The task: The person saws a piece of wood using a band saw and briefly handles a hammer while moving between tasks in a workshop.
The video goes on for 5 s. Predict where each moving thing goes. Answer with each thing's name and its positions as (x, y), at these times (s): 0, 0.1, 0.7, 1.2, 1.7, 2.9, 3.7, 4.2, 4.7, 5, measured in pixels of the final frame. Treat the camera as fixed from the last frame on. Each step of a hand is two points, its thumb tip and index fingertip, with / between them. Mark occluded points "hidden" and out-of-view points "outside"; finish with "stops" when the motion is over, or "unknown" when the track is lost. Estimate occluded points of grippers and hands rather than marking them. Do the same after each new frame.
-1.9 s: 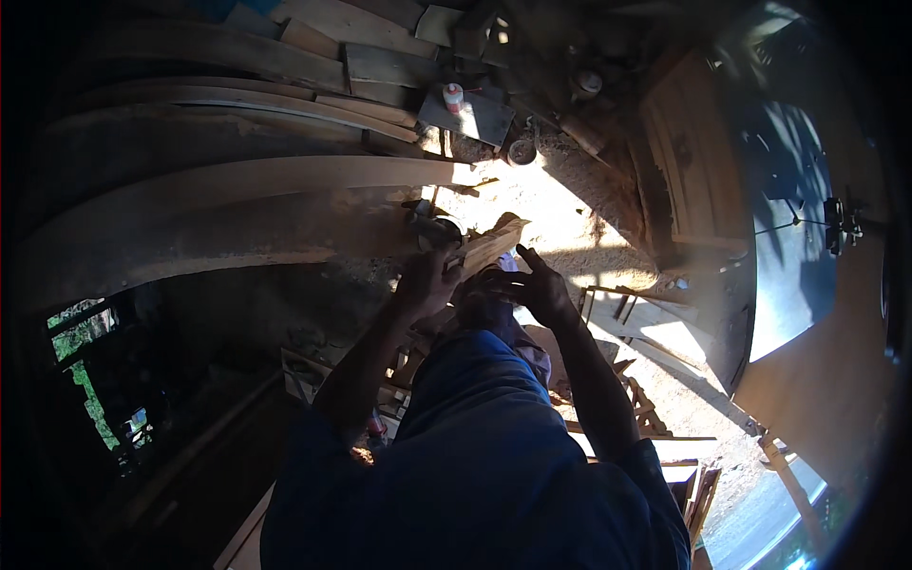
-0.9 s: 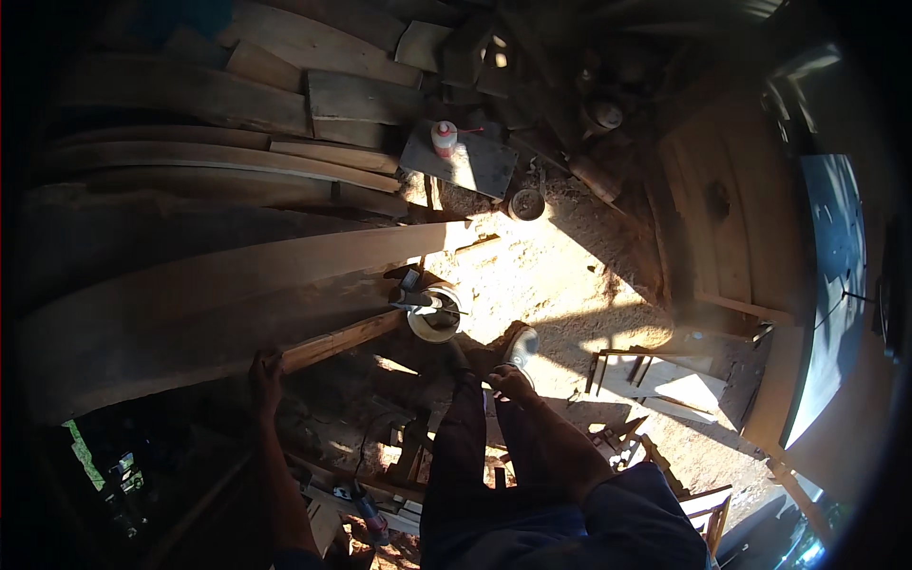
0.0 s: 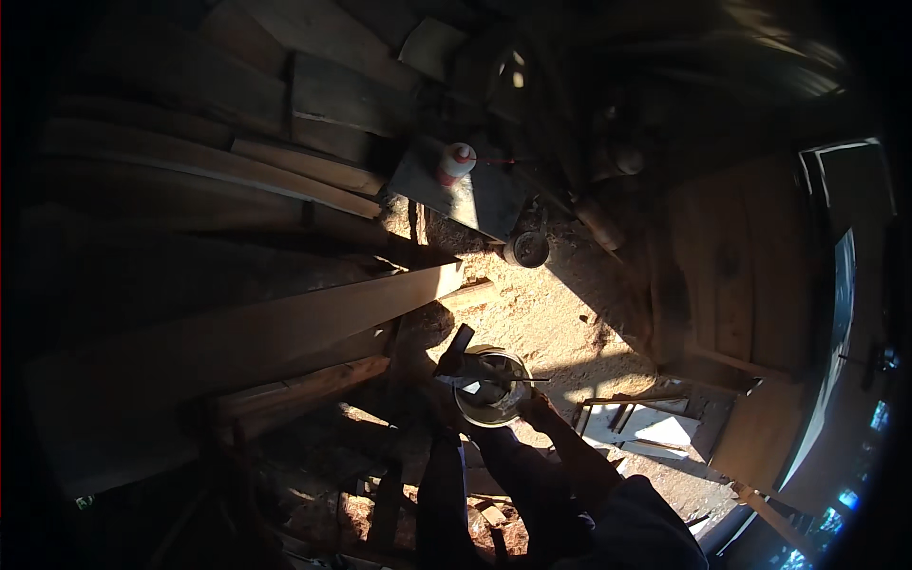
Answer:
narrow wooden batten: (305, 388) (301, 390) (295, 410) hidden hidden hidden (273, 403) hidden hidden hidden
small white bucket with tools: (492, 388) (531, 372) (540, 105) (436, 85) (454, 96) (457, 104) stops
white glue bottle with red nozzle: (457, 161) (457, 161) (457, 161) (457, 161) (457, 161) (445, 140) (478, 105) stops
left hand: (226, 424)/(205, 400) (229, 427)/(206, 402) (224, 446)/(186, 437) unknown
right hand: (504, 403)/(511, 375) (545, 405)/(547, 372) (570, 134)/(564, 129) (457, 103)/(454, 100) (470, 109)/(474, 121) (432, 155)/(447, 127) (569, 384)/(574, 370) (534, 553)/(540, 543) outside (495, 565)/(491, 569)

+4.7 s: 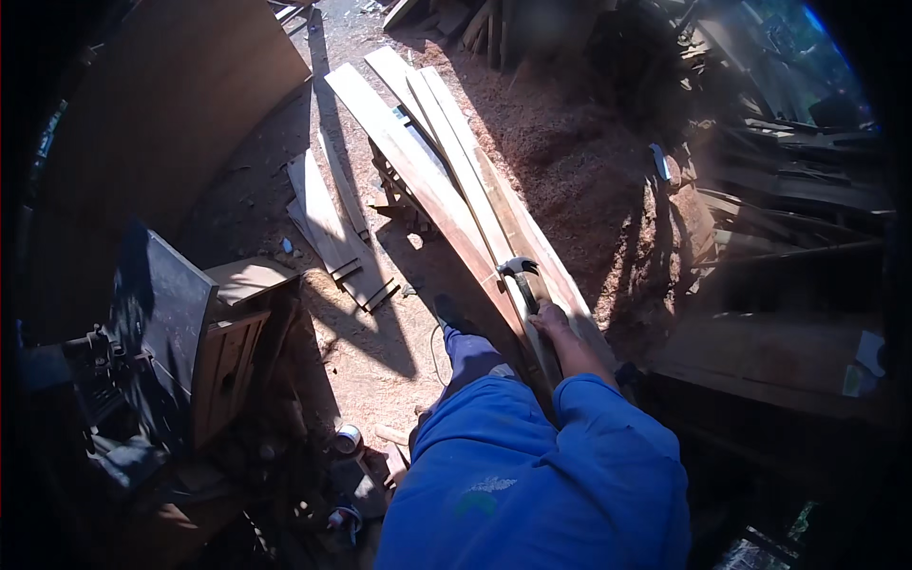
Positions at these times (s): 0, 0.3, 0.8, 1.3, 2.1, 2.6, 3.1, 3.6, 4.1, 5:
wide pale wooden board with tenon ends: (325, 217) (325, 217) (325, 217) (325, 217) (319, 236) (342, 280) (346, 383) (246, 285) (212, 250) (203, 247)
left hand: (401, 470)/(396, 466) (387, 437)/(382, 434) (408, 414)/(393, 412) (389, 394)/(367, 385) (348, 354)/(345, 358) (358, 344)/(348, 339) (323, 442)/(314, 430) (223, 399)/(215, 401) (213, 379)/(182, 376) (206, 374)/(177, 364)
right hand: (529, 320)/(541, 308) (512, 331)/(522, 319) (425, 325)/(426, 319) (362, 278)/(375, 272) (350, 301)/(351, 296) (387, 314)/(380, 323) (390, 319)/(388, 333) (252, 211)/(265, 216) (220, 188)/(238, 198) (209, 191)/(228, 176)

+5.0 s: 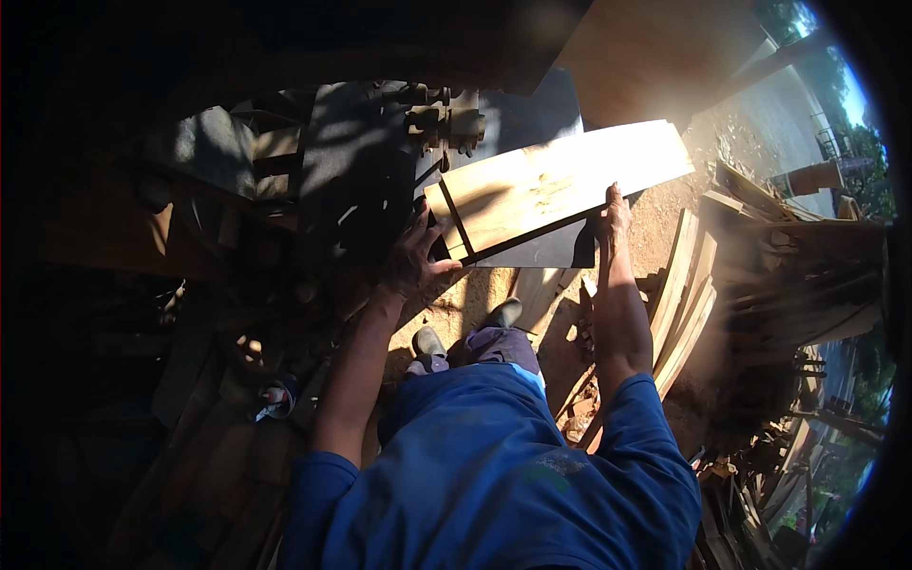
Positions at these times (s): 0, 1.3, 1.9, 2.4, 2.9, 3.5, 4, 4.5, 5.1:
wide pale wooden board with tenon ends: (556, 185) (557, 163) (543, 160) (544, 157) (549, 155) (545, 154) (533, 155) (539, 150) (540, 148)
left hand: (457, 267)/(448, 220) (474, 256)/(454, 210) (475, 257)/(451, 209) (474, 256)/(452, 206) (476, 252)/(453, 206) stops
right hand: (616, 182)/(619, 185) (599, 162)/(606, 153) (603, 147)/(599, 146) (604, 143)/(598, 143) (607, 142)/(602, 139) (607, 138)/(601, 135) (597, 135)/(592, 135) stops

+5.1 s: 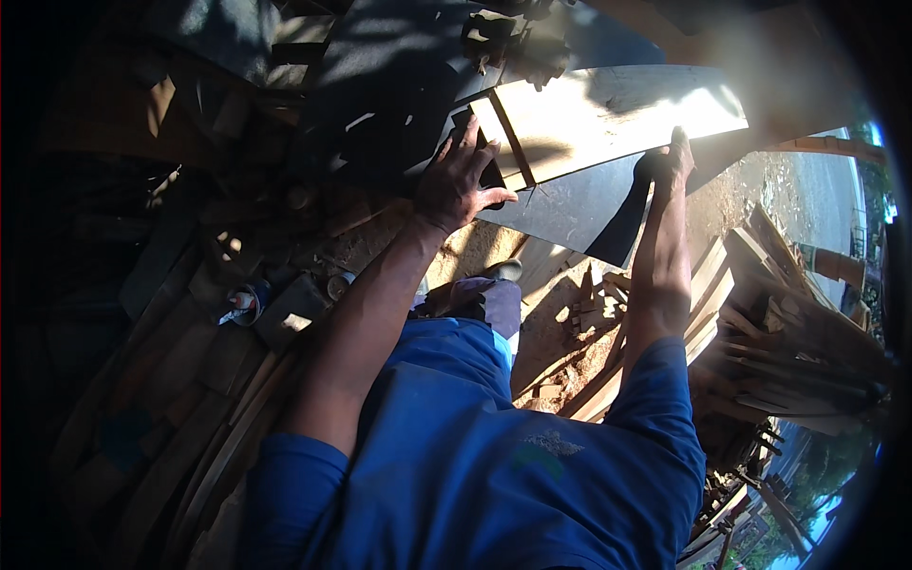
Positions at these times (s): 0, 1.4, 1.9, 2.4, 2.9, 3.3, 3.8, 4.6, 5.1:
wide pale wooden board with tenon ends: (607, 118) (601, 116) (591, 170) (576, 191) (521, 227) (513, 268) (514, 284) (525, 358) (579, 380)
left hand: (513, 204)/(497, 141) (507, 197)/(494, 140) (475, 249)/(445, 210) (412, 236)/(389, 204) (335, 264)/(337, 251) (346, 295)/(333, 274) (338, 324)/(309, 300) (277, 312)/(283, 288) (372, 323)/(369, 300)
right hand: (680, 129)/(673, 128) (672, 132)/(663, 125) (654, 193)/(654, 186) (685, 199)/(679, 196) (645, 248)/(641, 237) (629, 292)/(631, 277) (650, 290)/(627, 267) (662, 308)/(663, 311) (723, 361)/(727, 356)

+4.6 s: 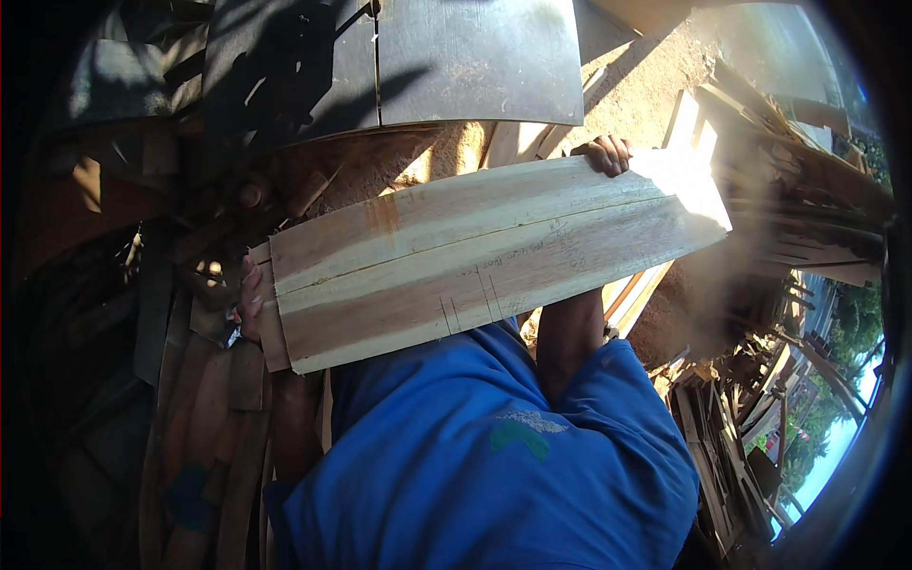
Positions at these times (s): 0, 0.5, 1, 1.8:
wide pale wooden board with tenon ends: (499, 249) (563, 252) (646, 299) (826, 263)
left hand: (249, 303)/(247, 278) (332, 271)/(320, 250) (414, 245)/(412, 223) (484, 251)/(494, 205)
right hand: (638, 157)/(639, 159) (727, 198)/(728, 190) (787, 318)/(791, 300) (817, 343)/(819, 310)

